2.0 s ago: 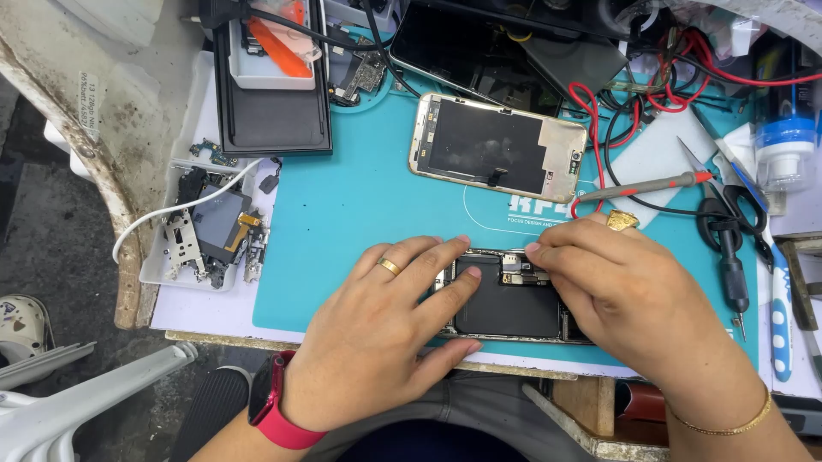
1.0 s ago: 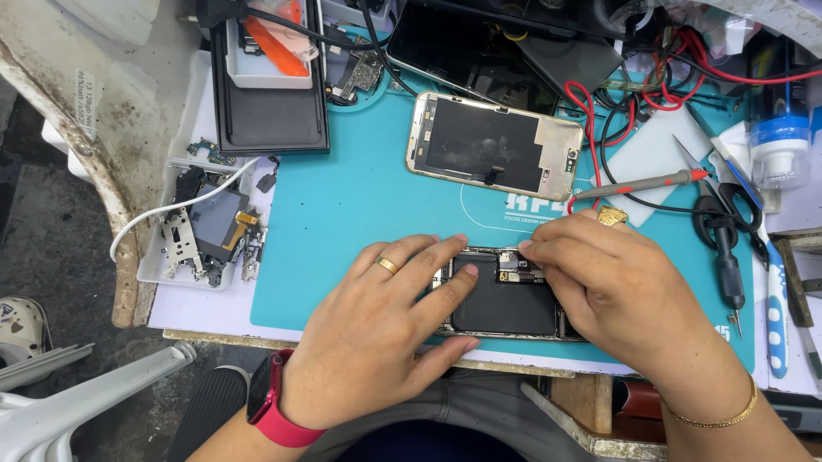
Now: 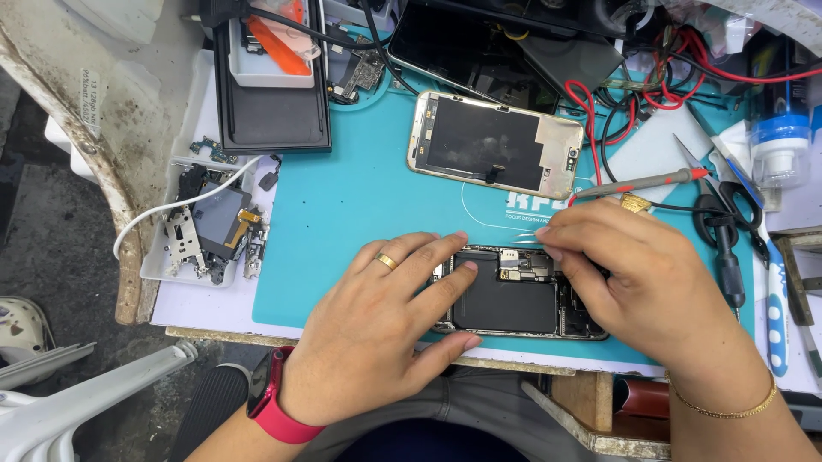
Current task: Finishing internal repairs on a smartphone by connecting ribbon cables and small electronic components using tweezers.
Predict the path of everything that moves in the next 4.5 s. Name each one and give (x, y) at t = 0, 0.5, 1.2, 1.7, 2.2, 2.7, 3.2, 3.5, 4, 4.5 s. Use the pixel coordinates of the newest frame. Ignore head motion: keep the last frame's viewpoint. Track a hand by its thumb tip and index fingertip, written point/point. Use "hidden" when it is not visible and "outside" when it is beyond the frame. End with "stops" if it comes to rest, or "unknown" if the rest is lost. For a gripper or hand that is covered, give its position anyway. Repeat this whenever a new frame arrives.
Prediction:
curved metal tweezers: (532, 237) (522, 246) (524, 244) (525, 245) (519, 244) (507, 266) (478, 307) (524, 239) (520, 248) (519, 245)
left hand: (478, 334)/(471, 273) (477, 334)/(470, 272) (478, 335)/(471, 273) (480, 335)/(471, 272) (480, 334)/(471, 271) (471, 324)/(469, 262) (441, 314)/(465, 303) outside (472, 342)/(462, 261) (472, 339)/(460, 261)
right hand: (556, 247)/(546, 241) (545, 253)/(533, 250) (550, 250)/(535, 247) (551, 253)/(538, 250) (545, 249)/(533, 246) (539, 270)/(525, 270) (517, 310)/(494, 299) (544, 247)/(539, 239) (544, 254)/(530, 250) (539, 254)/(529, 251)

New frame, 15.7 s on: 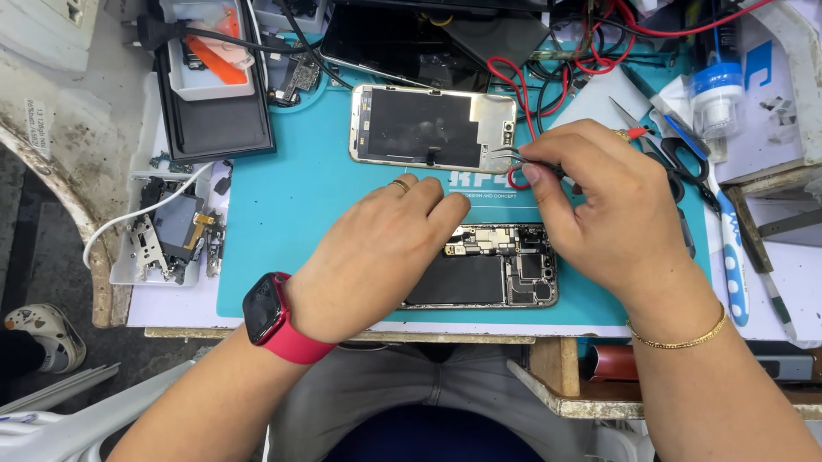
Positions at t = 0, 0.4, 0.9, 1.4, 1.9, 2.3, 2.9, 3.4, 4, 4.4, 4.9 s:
curved metal tweezers: (516, 154) (492, 185) (459, 221) (464, 220) (463, 219) (466, 217) (489, 180) (486, 199) (463, 222) stops
left hand: (406, 226)/(437, 229) (392, 286)/(433, 280) (448, 321)/(417, 233) (444, 312)/(413, 237) (446, 312)/(414, 235) (446, 312)/(414, 236) (421, 221)/(449, 216) (412, 227)/(448, 223) (383, 240)/(424, 214) stops
right hand: (534, 162)/(526, 157) (507, 195)/(499, 188) (482, 224)/(473, 222) (486, 228)/(475, 222) (486, 224)/(476, 223) (487, 223)/(480, 223) (507, 188)/(500, 184) (502, 206)/(492, 199) (479, 225)/(473, 220) (480, 223)/(470, 221) (475, 220)/(466, 221)

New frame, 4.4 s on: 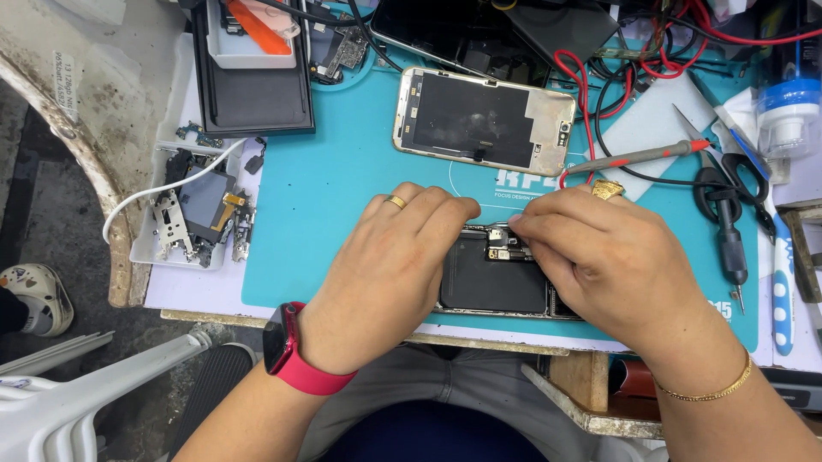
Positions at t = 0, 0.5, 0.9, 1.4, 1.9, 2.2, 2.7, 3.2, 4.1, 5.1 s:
curved metal tweezers: (505, 225) (505, 227) (507, 227) (520, 220) (514, 226) (515, 223) (521, 224) (528, 225) (550, 226) (529, 212)
left hand: (427, 235)/(470, 215) (427, 233)/(469, 217) (473, 233)/(501, 218) (463, 228)/(517, 202) outside (505, 319)/(475, 234) (494, 323)/(459, 214) (495, 325)/(478, 242) (496, 324)/(478, 242) (492, 325)/(475, 233)
right hand: (526, 228)/(517, 226) (524, 226)/(515, 226) (526, 226)/(518, 226) (537, 226)/(530, 222) (535, 229)/(529, 231) (537, 229)/(528, 225) (542, 232)/(533, 227) (556, 233)/(542, 228) (582, 231)/(568, 226) (552, 222)/(539, 197)

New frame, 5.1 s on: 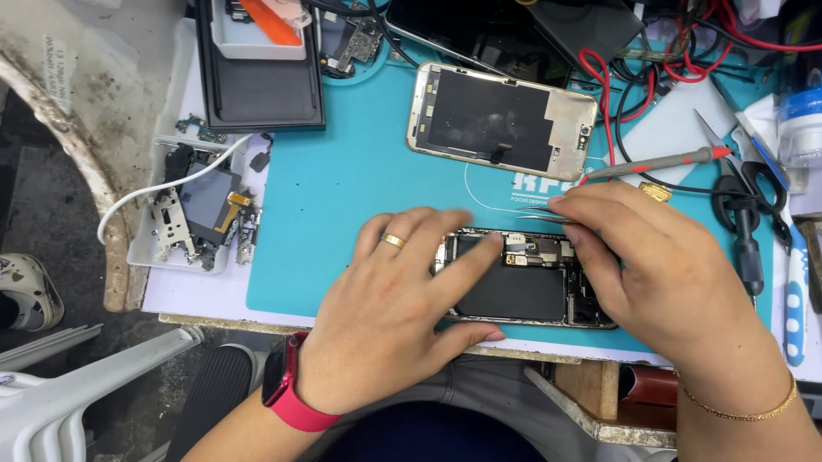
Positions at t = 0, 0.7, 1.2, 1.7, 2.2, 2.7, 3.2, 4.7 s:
curved metal tweezers: (547, 218) (527, 224) (533, 240) (538, 247) (539, 246) (538, 246) (531, 244) (511, 239)
opened smartphone body with exposed battery: (525, 278) (532, 293) stops
left hand: (508, 335)/(494, 240) (484, 351)/(474, 251) (486, 343)/(477, 264) (485, 345)/(478, 263) (486, 342)/(478, 263) (496, 340)/(478, 261) stops
right hand: (571, 229)/(558, 203) (568, 242)/(542, 225) (571, 258)/(546, 248) (575, 261)/(554, 248) (580, 262)/(555, 250) (574, 265)/(555, 252) (562, 261)/(543, 249) (555, 242)/(528, 246)

